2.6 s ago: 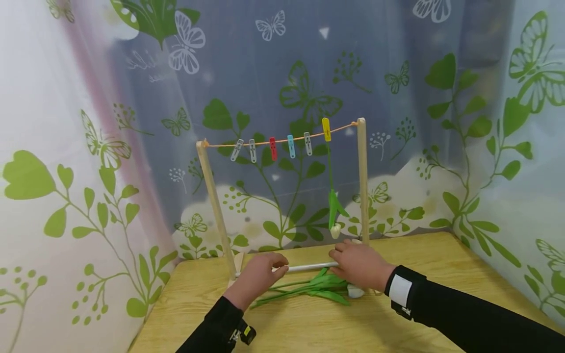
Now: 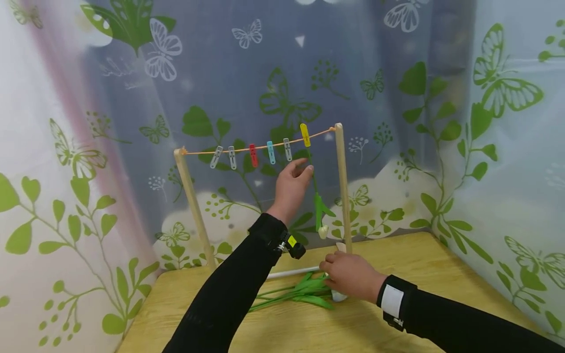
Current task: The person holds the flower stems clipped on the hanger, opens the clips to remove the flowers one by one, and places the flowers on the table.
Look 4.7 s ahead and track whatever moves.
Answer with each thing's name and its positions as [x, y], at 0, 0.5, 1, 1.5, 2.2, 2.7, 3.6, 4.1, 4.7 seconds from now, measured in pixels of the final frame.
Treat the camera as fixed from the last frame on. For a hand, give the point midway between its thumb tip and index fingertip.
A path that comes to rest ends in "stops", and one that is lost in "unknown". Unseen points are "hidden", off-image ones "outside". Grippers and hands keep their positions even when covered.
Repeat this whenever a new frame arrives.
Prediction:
white artificial tulip with green stem: [317, 197] [313, 199] [315, 197] [314, 201] [309, 203] [310, 203] [308, 206] stops
yellow clothespin: [305, 135] [305, 135] [305, 135] [305, 135] [305, 135] [305, 135] [303, 146] [304, 149] [305, 151]
right hand: [322, 273] [321, 278] [322, 278] [323, 275] [317, 195] [308, 143] [301, 143] [303, 147] [303, 149]

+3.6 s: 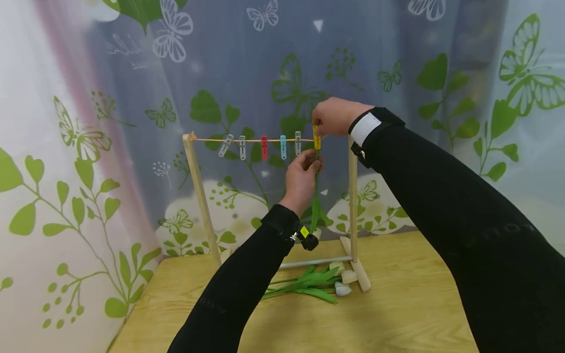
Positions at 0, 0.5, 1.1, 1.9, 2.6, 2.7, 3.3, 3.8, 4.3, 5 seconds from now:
white artificial tulip with green stem: [316, 199] [317, 199] [315, 202] [316, 207] [315, 207] [314, 206] [312, 207] [306, 211] [302, 211] [303, 206]
left hand: [318, 157] [319, 158] [317, 161] [320, 168] [318, 167] [316, 167] [313, 168] [306, 170] [299, 171] [293, 168]
right hand: [314, 134] [316, 139] [316, 141] [313, 140] [312, 138] [313, 138] [315, 143] [308, 160] [308, 189] [298, 217]

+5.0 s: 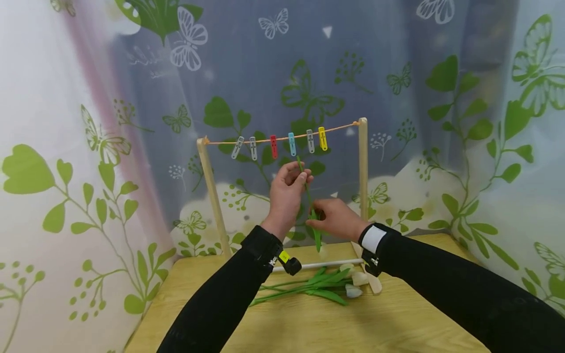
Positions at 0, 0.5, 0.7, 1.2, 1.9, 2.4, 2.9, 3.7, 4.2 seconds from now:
white artificial tulip with green stem: [313, 208] [311, 207] [312, 206] [313, 207] [309, 210] [310, 214] [310, 220] [308, 230] [311, 237]
left hand: [303, 170] [291, 171] [287, 174] [275, 184] [265, 206] [271, 218] [272, 224] [271, 234] [274, 241]
right hand: [308, 219] [310, 217] [312, 216] [314, 215] [314, 214] [315, 216] [315, 221] [314, 230] [317, 235]

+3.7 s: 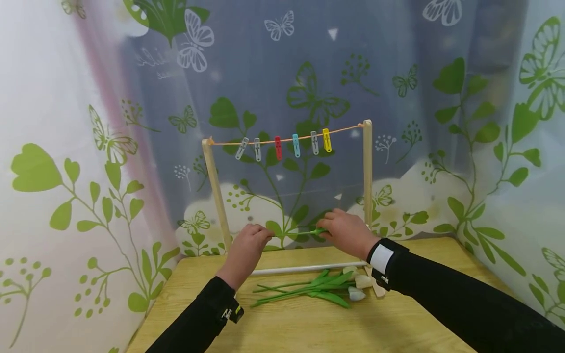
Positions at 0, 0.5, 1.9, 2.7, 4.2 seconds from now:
white artificial tulip with green stem: [312, 231] [314, 239] [315, 263] [316, 272] [314, 284]
left hand: [274, 235] [277, 242] [278, 263] [279, 274] [279, 288]
right hand: [318, 232] [320, 237] [322, 259] [323, 268] [321, 281]

